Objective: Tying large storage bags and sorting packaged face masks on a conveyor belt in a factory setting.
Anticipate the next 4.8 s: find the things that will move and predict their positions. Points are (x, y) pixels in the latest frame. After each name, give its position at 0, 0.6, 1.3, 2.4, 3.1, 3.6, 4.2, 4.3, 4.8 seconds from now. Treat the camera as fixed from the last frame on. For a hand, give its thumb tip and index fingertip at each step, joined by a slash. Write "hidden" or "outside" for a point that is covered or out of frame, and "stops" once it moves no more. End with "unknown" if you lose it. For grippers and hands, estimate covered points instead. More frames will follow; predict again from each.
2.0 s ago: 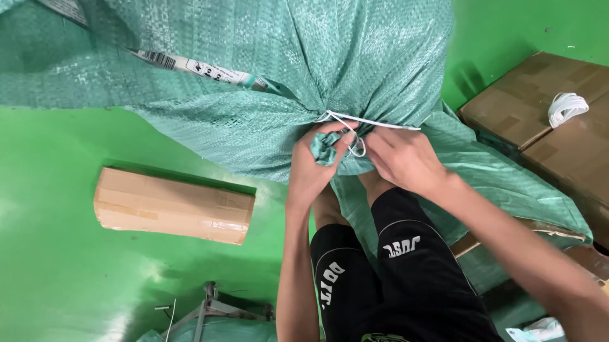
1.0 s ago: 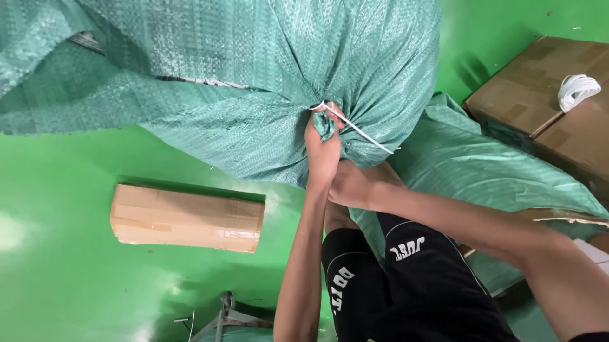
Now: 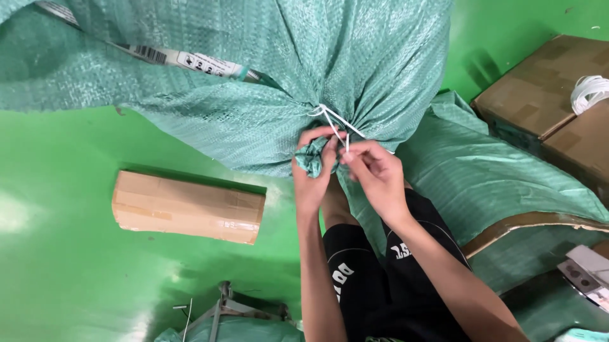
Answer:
left hand: (332, 145)/(331, 131) (344, 151)/(328, 144) (348, 159)/(338, 149) (351, 151)/(336, 139) (353, 151)/(335, 140) (349, 154)/(333, 145) (352, 156)/(336, 136) stops
right hand: (349, 156)/(345, 151) (355, 138)/(347, 127) (353, 147)/(349, 145) (358, 139)/(349, 143) (347, 142)/(342, 134) (342, 147)/(347, 154) (348, 146)/(361, 144) (349, 147)/(360, 143) (354, 152)/(353, 143)

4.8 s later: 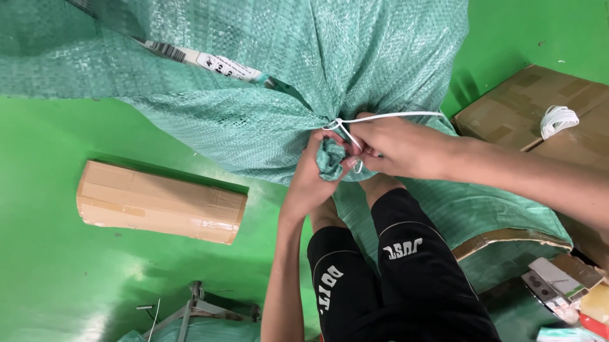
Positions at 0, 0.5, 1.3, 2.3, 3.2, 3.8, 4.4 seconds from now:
large green woven sack: (285, 71) (289, 61) (298, 59) (306, 68) (289, 68) (282, 57) (261, 55)
white tying string: (346, 128) (344, 135) (338, 137) (344, 139) (345, 136) (345, 126) (338, 122)
left hand: (357, 161)/(341, 141) (358, 160)/(342, 141) (354, 159)/(336, 140) (367, 159)/(368, 154) (356, 138)/(357, 137) (342, 134)/(350, 121) (337, 119)/(345, 116)
right hand: (362, 162)/(362, 153) (369, 163)/(360, 150) (361, 166)/(366, 160) (374, 169)/(377, 166) (365, 186)/(373, 181) (327, 186)/(323, 183) (330, 194)/(337, 190)

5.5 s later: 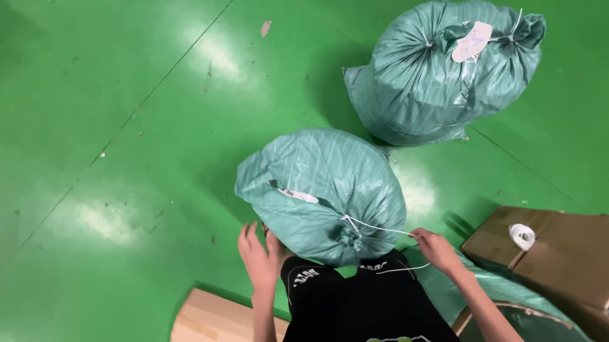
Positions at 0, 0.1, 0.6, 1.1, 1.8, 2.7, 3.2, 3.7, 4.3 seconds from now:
large green woven sack: (325, 195) (325, 195) (322, 189) (318, 191) (328, 194) (332, 205) (330, 213) (334, 213) (353, 198)
white tying string: (373, 227) (371, 223) (358, 233) stops
left hand: (271, 237)/(254, 223) (262, 211)/(253, 193) (273, 168)/(279, 164) (259, 168)/(254, 147) (271, 169)/(289, 168) (279, 152)/(281, 152) (286, 168)/(285, 167) (281, 162)/(281, 164) (293, 169)/(319, 169)
right hand: (416, 238)/(412, 235) (413, 242)/(406, 234) (288, 313)/(290, 301) (281, 293)/(284, 281) (240, 230)/(248, 221) (304, 163)/(312, 175) (303, 170)/(312, 175) (274, 188)/(280, 191) (295, 158)/(304, 159)

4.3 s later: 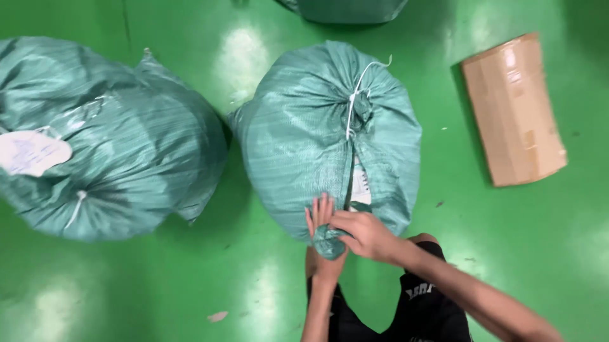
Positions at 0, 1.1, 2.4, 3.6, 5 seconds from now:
large green woven sack: (330, 143) (319, 137) (318, 140) (313, 150) (304, 153)
white tying string: (354, 95) (354, 95) (356, 109) (358, 148) (370, 155)
left hand: (351, 234)/(326, 206) (381, 193)/(343, 171) (328, 174)/(334, 170) (334, 167)/(332, 166) (326, 185)/(334, 180)
right hand: (340, 245)/(331, 232) (370, 194)/(360, 193) (382, 84)/(376, 78) (408, 196)/(404, 199) (400, 230)/(402, 230)

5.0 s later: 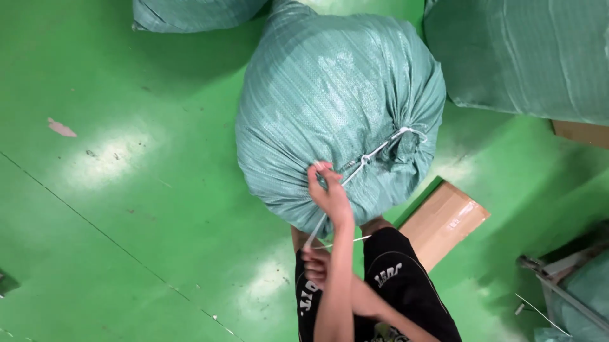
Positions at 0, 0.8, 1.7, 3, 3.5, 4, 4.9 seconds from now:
large green woven sack: (339, 119) (332, 119) (334, 128) (333, 145) (327, 120) (328, 129) (334, 130)
white tying string: (354, 173) (364, 155) (370, 150) (343, 160) (359, 153) (373, 146) (358, 162)
left hand: (322, 162)/(331, 165) (337, 154)/(335, 150) (337, 177)/(341, 172) (333, 163)/(334, 168) (340, 153)/(339, 154) (347, 177)/(346, 169) (334, 160)/(335, 160)
right hand: (314, 245)/(316, 246) (281, 221)/(268, 202) (405, 141)/(400, 148) (323, 253)/(324, 243) (280, 206)/(264, 192) (306, 146)/(299, 137) (288, 189)/(274, 193)

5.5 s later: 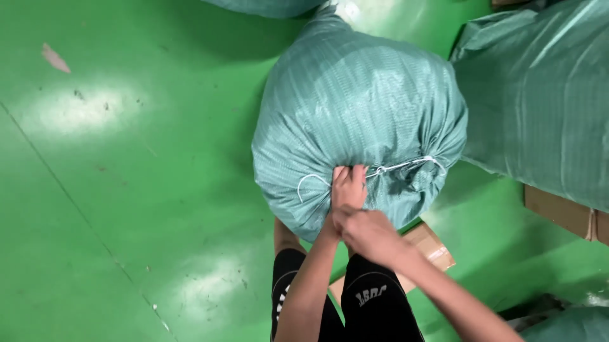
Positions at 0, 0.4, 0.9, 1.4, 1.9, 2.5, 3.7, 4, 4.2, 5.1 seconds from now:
large green woven sack: (358, 133) (353, 118) (364, 127) (371, 128) (376, 136) (375, 137) stops
white tying string: (377, 172) (377, 161) (364, 181) (365, 172) (368, 171) (371, 170) stops
left hand: (364, 168)/(362, 168) (363, 172)/(359, 169) (349, 185)/(353, 184) (330, 170)/(337, 176) (325, 165)/(334, 172) (322, 161)/(331, 167) (330, 164)/(337, 170) stops
right hand: (345, 228)/(340, 216) (306, 171)/(305, 165) (373, 166)/(364, 161) (366, 194)/(364, 193) (358, 189)/(352, 185) (354, 187)/(346, 186) (363, 182)/(370, 182) (359, 180)/(362, 177) (358, 183)/(362, 175) (361, 187)/(360, 184)

